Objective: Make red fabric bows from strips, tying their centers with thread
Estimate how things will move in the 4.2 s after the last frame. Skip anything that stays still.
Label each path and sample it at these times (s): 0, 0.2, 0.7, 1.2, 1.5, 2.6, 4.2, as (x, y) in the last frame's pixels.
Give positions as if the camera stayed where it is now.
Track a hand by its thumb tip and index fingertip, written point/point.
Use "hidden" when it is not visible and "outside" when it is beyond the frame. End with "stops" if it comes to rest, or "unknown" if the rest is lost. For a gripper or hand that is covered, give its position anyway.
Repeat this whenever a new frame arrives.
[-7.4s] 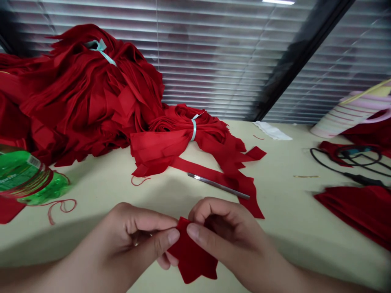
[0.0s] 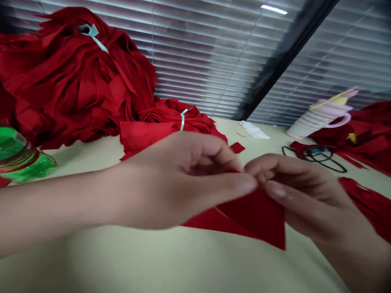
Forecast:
red fabric strip: (235, 216) (194, 213) (161, 208) (147, 208) (143, 203) (141, 203) (158, 209)
left hand: (267, 182)/(246, 201) (191, 196)/(191, 194) (119, 236)/(143, 202) (149, 253)/(166, 234) (145, 244)/(164, 227) (151, 249)/(165, 227) (149, 185)/(151, 182)
right hand: (261, 177)/(237, 177) (223, 190)/(223, 196) (215, 192)/(218, 205) (194, 202)/(191, 207) (193, 201)/(190, 206) (191, 204)/(182, 202) (179, 222)/(175, 218)

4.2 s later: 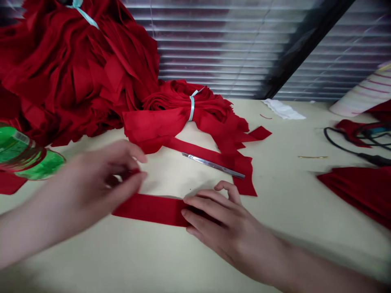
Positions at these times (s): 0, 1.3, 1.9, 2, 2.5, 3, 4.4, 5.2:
red fabric strip: (165, 210) (183, 210) (181, 210) (180, 210) (184, 213) (186, 210) (185, 212) (189, 214)
left hand: (153, 183)/(156, 179) (165, 223)/(187, 218) (160, 220)/(183, 219) (158, 219)/(183, 217) (166, 236)/(183, 223) (169, 224)/(182, 219) (174, 225)/(184, 220) (176, 242)/(182, 228)
right hand: (191, 223)/(185, 218) (193, 224)/(191, 214) (191, 221)/(186, 215) (191, 223)/(187, 215) (190, 222)/(186, 217) (193, 222)/(191, 215) (191, 224)/(189, 217) (204, 205)/(197, 203)

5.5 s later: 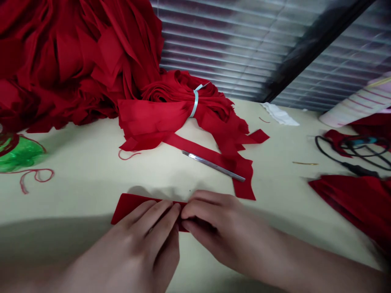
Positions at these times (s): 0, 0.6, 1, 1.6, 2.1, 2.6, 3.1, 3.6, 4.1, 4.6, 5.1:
red fabric strip: (181, 216) (178, 209) (177, 207) (178, 213) (180, 213) stops
left hand: (174, 251)/(180, 233) (170, 226)/(176, 225) (170, 224)/(179, 225) (175, 233)/(173, 225) (174, 221)/(175, 222) (177, 222)/(176, 221) (172, 220)/(175, 223) (174, 217)/(179, 220) (168, 212)/(180, 214) (171, 209)/(179, 216) (168, 216)/(175, 222)
right hand: (186, 220)/(183, 228) (187, 217)/(182, 224) (186, 217)/(185, 227) (186, 212)/(181, 220) (192, 209)/(186, 224) (193, 209)/(190, 229) (203, 216)/(188, 223) (199, 218)/(188, 225) (187, 214)/(187, 222) (187, 215)/(184, 222) (186, 213)/(189, 225)

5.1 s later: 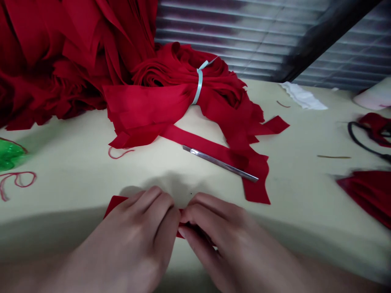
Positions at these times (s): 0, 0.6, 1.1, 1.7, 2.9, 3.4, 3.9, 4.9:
left hand: (163, 228)/(173, 232) (163, 230)/(172, 235) (165, 228)/(168, 237) (161, 225)/(173, 237) (147, 234)/(159, 250) (149, 238)/(163, 248) unknown
right hand: (186, 223)/(189, 237) (189, 227)/(185, 232) (186, 212)/(183, 220) (191, 216)/(189, 223) (196, 230)/(181, 243) (192, 234)/(181, 243) (191, 232)/(184, 245) (197, 227)/(201, 249)

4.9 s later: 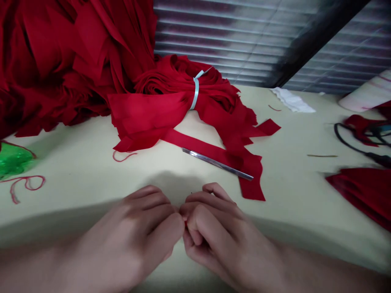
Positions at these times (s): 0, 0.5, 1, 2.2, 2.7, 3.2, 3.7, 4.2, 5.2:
red fabric strip: (185, 222) (194, 254) (199, 271) (185, 245) (180, 247) (181, 249) (162, 190) (166, 191) (166, 178)
short red thread: (123, 160) (123, 160) (123, 160) (123, 160) (123, 160) (125, 160) (153, 167) (167, 220) (164, 217)
right hand: (198, 222)/(202, 241) (216, 267)/(221, 226) (194, 257)/(191, 244) (166, 259)/(171, 243) (122, 161)/(126, 165) (127, 157)/(132, 163) (165, 165)/(169, 176) (183, 258)/(167, 270) outside

